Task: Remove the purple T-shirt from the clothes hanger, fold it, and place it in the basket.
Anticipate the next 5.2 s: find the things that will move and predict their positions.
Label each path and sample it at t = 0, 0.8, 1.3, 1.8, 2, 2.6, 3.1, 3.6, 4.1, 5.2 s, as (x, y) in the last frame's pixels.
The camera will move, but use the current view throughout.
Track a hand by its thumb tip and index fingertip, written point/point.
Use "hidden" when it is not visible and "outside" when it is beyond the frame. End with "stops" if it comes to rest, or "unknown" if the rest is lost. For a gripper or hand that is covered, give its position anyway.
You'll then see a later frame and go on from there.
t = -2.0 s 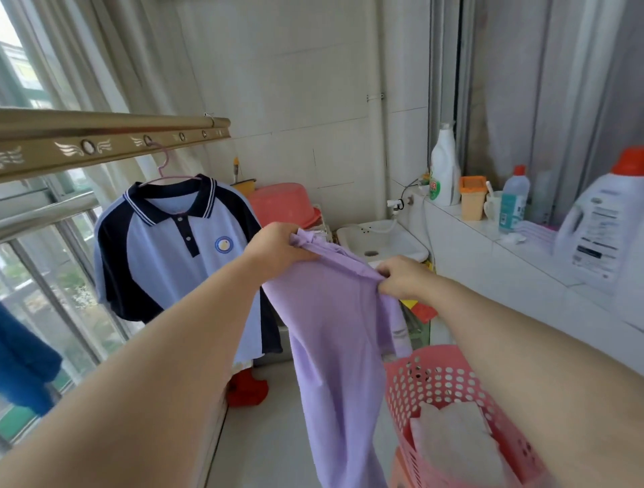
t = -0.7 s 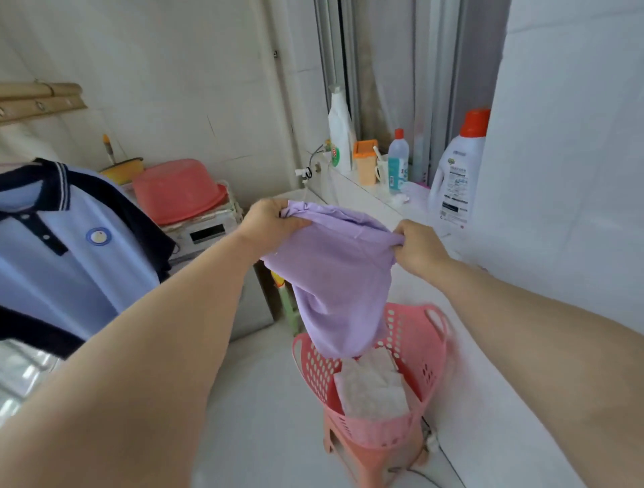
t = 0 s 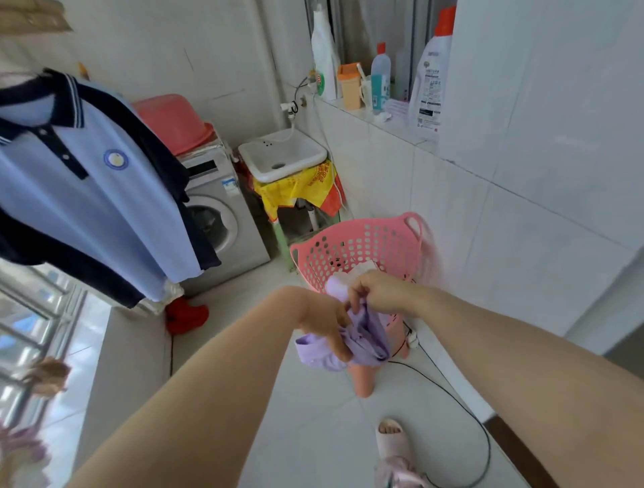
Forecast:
purple T-shirt: (357, 332) (355, 270) (349, 226) (352, 233) (357, 239) (349, 243) (339, 243) (342, 220) (328, 191) (221, 137)
left hand: (352, 358)/(350, 341) (318, 238)/(320, 265) (328, 190)/(327, 189) (312, 185)/(335, 209) (330, 226)/(337, 231) (312, 217)/(319, 222) (274, 211)/(270, 215) (318, 168)/(310, 174) (312, 136)/(288, 105) (189, 55)/(183, 48)
right hand: (380, 300)/(362, 311) (365, 260)/(356, 261) (360, 221)/(357, 227) (368, 208)/(357, 213) (371, 204)/(363, 216) (357, 214)/(380, 195) (347, 206)/(352, 211) (338, 154)/(353, 136) (313, 142)/(303, 120) (274, 189)/(273, 191)

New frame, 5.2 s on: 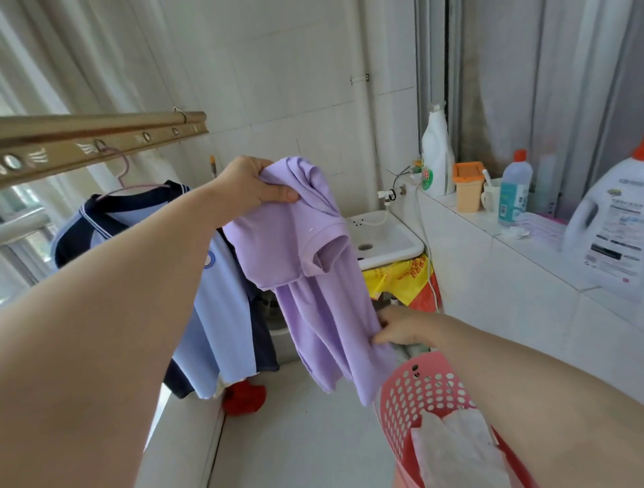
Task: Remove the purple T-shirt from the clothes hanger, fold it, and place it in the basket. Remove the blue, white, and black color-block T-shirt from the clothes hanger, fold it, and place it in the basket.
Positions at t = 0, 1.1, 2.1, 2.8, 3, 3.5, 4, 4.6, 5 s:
purple T-shirt: (317, 277) (398, 334) (420, 372) (436, 350) (443, 353) (465, 426) (466, 466) (462, 486) (462, 486)
left hand: (299, 195)/(294, 184) (378, 310)/(377, 322) (375, 312)/(377, 325) (390, 287)/(404, 319) (418, 329)/(415, 338) (448, 396)/(438, 384) (443, 435)/(426, 426) (406, 388)/(407, 384) (313, 366)/(312, 364)
right hand: (371, 341)/(368, 337) (384, 313)/(384, 313) (411, 307)/(421, 328) (448, 318)/(446, 326) (461, 333)/(451, 324) (521, 416)/(516, 414) (522, 457)/(523, 456) (450, 394)/(444, 395) (355, 363)/(347, 366)

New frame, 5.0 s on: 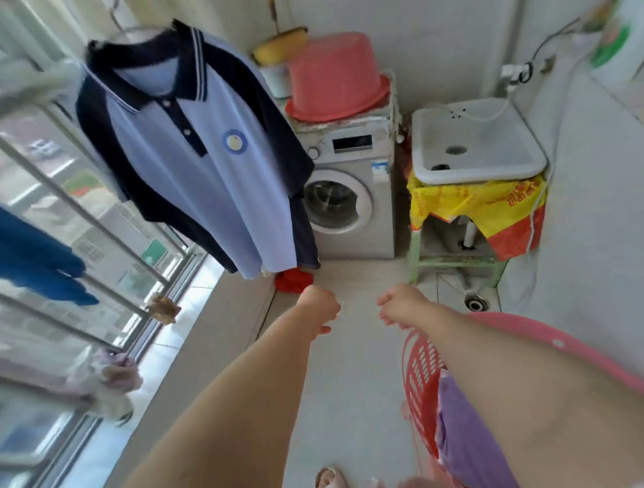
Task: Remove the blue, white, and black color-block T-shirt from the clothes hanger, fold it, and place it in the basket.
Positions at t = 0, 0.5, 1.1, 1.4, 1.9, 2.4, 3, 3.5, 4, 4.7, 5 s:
blue and black color-block polo shirt: (206, 161) (206, 161) (206, 161) (217, 168) (215, 169) (234, 180) (261, 204) (259, 200) (306, 207) (291, 190) (281, 191)
pink clothes hanger: (129, 31) (129, 31) (129, 31) (129, 31) (125, 23) (157, 54) (160, 100) (157, 85) (141, 18) outside outside
left hand: (334, 306)/(336, 299) (235, 252)/(239, 241) (111, 114)/(105, 102) (92, 67)/(89, 54) (106, 54)/(89, 34) (146, 52)/(142, 38) (152, 112)/(154, 107) (153, 102)/(156, 98) (171, 44)/(170, 36) outside (122, 15)/(131, 20)
right hand: (386, 315)/(377, 313) (283, 256)/(276, 253) (192, 90)/(184, 88) (167, 43)/(175, 15) (167, 24)/(182, 37) (196, 66)/(202, 73) (238, 91)/(240, 96) (269, 91)/(263, 87) (253, 117)/(257, 111) (246, 115)/(253, 119) (240, 114)/(239, 117)

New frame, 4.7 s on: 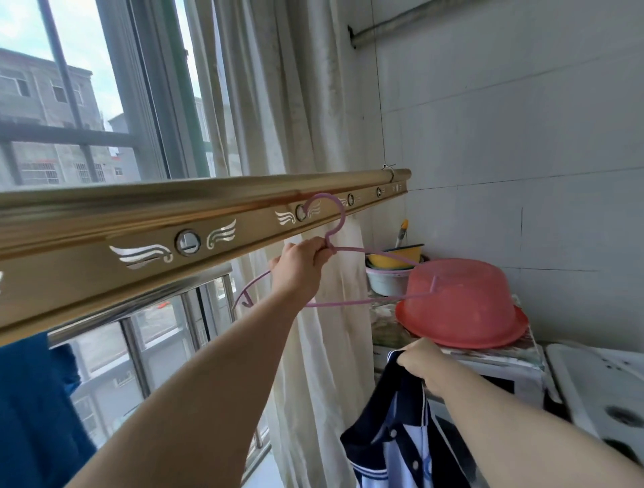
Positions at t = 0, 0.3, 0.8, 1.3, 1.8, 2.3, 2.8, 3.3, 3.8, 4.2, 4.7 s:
blue and black color-block polo shirt: (402, 438) (387, 434) outside outside outside hidden hidden hidden hidden hidden hidden
pink clothes hanger: (332, 255) (311, 262) (268, 347) stops
left hand: (325, 244)/(331, 250) (308, 258)/(313, 260) (341, 402)/(335, 382) (361, 480)/outside outside unknown
right hand: (396, 364)/(399, 365) (390, 364)/(383, 361) (388, 387)/(384, 381) outside unknown

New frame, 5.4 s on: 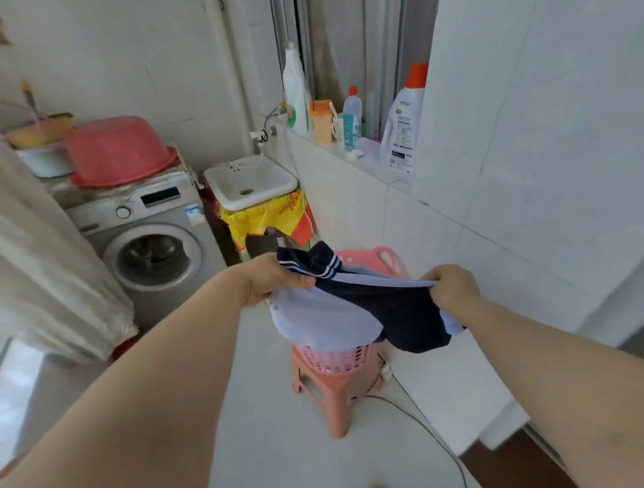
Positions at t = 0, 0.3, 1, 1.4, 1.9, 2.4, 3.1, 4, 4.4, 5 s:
blue and black color-block polo shirt: (352, 307) (365, 391) (315, 366) (324, 336) (342, 342) (321, 315) (312, 247) (301, 199) (304, 198) (332, 131)
left hand: (319, 290)/(320, 271) (324, 429)/(331, 407) (294, 378)/(303, 355) (308, 312)/(293, 327) (311, 324)/(299, 338) (272, 320)/(265, 324) (292, 206)/(286, 208) (295, 173)/(296, 165) (304, 171)/(298, 161) (311, 182)/(295, 182)
right hand: (441, 289)/(423, 284) (466, 383)/(443, 381) (370, 386)/(350, 378) (344, 313)/(348, 319) (344, 314)/(361, 294) (345, 293)/(346, 291) (288, 177)/(313, 198) (303, 152)/(303, 121) (304, 157)/(311, 144) (327, 87)/(339, 78)

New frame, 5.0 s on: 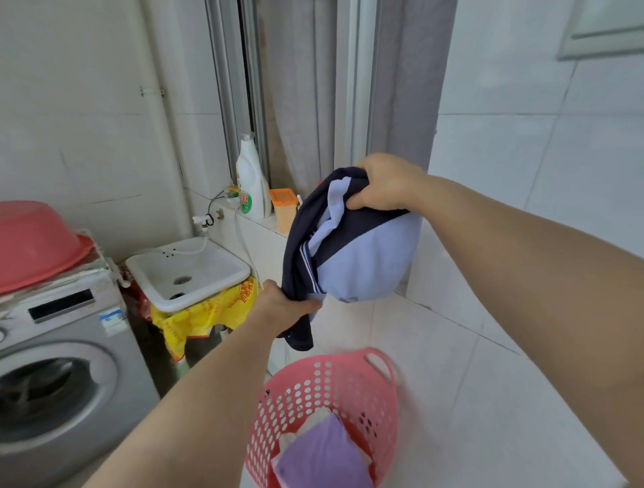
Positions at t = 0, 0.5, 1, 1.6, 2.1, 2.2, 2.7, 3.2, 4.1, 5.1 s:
blue and black color-block polo shirt: (347, 247) (341, 304) (350, 372) (361, 360) (329, 296) (326, 296) (310, 388) (320, 395) (308, 345) (327, 429)
left hand: (319, 304)/(289, 299) (241, 278)/(236, 277) (344, 312)/(340, 323) (326, 327)/(326, 325) (279, 319)/(310, 321) (276, 315)/(308, 317) (269, 425)/(253, 382) (288, 407)/(279, 391) (268, 351)/(258, 344) (281, 427)/(278, 428)
right hand: (350, 203)/(361, 193) (400, 272)/(399, 260) (347, 311)/(358, 319) (356, 315)/(358, 326) (368, 262)/(346, 266) (371, 262)/(345, 264) (371, 389)/(368, 375) (370, 410)/(360, 398) (356, 339)/(348, 331) (362, 404)/(363, 411)

